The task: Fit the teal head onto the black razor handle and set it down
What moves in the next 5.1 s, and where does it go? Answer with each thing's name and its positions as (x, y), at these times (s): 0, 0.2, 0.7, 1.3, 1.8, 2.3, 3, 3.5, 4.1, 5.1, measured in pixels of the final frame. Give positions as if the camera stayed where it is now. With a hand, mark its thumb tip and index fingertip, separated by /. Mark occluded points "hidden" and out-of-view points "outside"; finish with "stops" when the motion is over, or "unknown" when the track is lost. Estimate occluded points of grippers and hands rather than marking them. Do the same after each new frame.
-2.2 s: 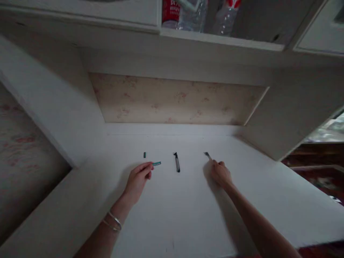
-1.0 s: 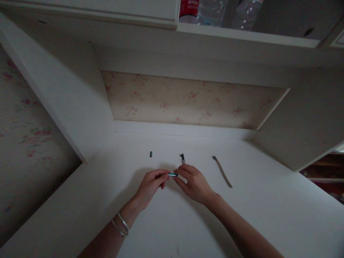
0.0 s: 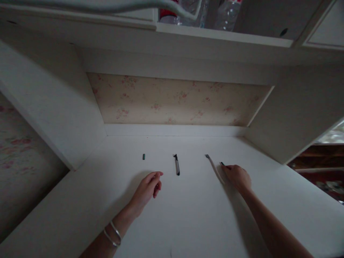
black razor handle: (177, 165) (177, 165) (177, 165) (177, 158) (164, 175) (145, 203) (155, 197) (154, 200) (155, 199) (158, 198)
teal razor head: (144, 156) (144, 156) (144, 156) (145, 156) (149, 163) (145, 168) (150, 174) (154, 178) stops
left hand: (161, 175)/(163, 175) (161, 176)/(162, 172) (143, 160)/(146, 154) (147, 158)/(148, 154) (146, 163)/(149, 160) (143, 170)/(147, 165) (147, 177)/(150, 171) (152, 182)/(156, 172) (152, 184)/(156, 175) (152, 184)/(157, 175)
right hand: (223, 166)/(224, 168) (222, 166)/(224, 169) (194, 163)/(194, 164) (178, 160)/(178, 160) (170, 165)/(166, 169) (159, 179)/(156, 189) (163, 181)/(163, 192) (161, 183)/(161, 195) stops

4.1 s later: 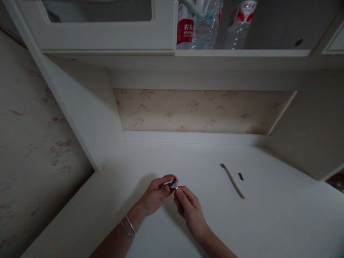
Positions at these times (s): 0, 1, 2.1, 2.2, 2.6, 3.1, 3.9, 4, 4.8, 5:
black razor handle: (179, 196) (179, 196) (181, 202) (180, 202) (179, 200) (180, 198) (178, 208) (179, 204) (179, 199) (179, 199)
teal razor head: (172, 183) (173, 184) (173, 184) (173, 184) (173, 185) (173, 185) (169, 191) (171, 188) (177, 179) (177, 179)
left hand: (169, 188)/(172, 180) (169, 189)/(173, 181) (168, 188)/(171, 181) (169, 188)/(173, 180) (170, 190)/(172, 181) (168, 191)/(172, 181) (164, 196)/(170, 188) (166, 192)/(171, 185) (172, 182)/(174, 180) (173, 184)/(175, 183)
right hand: (177, 189)/(176, 200) (178, 190)/(175, 200) (179, 188)/(177, 204) (178, 189)/(177, 204) (177, 189)/(177, 202) (177, 189)/(177, 203) (176, 194)/(171, 208) (178, 191)/(172, 204) (179, 186)/(170, 189) (179, 186)/(171, 188)

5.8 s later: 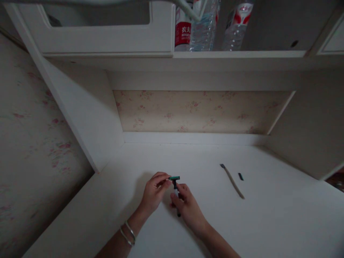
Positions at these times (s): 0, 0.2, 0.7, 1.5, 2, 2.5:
black razor handle: (177, 197) (181, 190) (222, 174) (225, 181) (225, 181) (228, 177)
teal razor head: (174, 178) (176, 175) (216, 166) (217, 168) (217, 168) (222, 168)
beige toothbrush: (232, 181) (232, 181) (232, 181) (232, 181) (235, 176) (230, 172)
left hand: (170, 181)/(173, 179) (174, 184)/(174, 175) (180, 194)/(181, 191) stops
right hand: (171, 193)/(169, 185) (177, 189)/(174, 180) (222, 175)/(221, 175) (236, 180)/(233, 180) (234, 177)/(234, 176) (228, 179)/(227, 179)

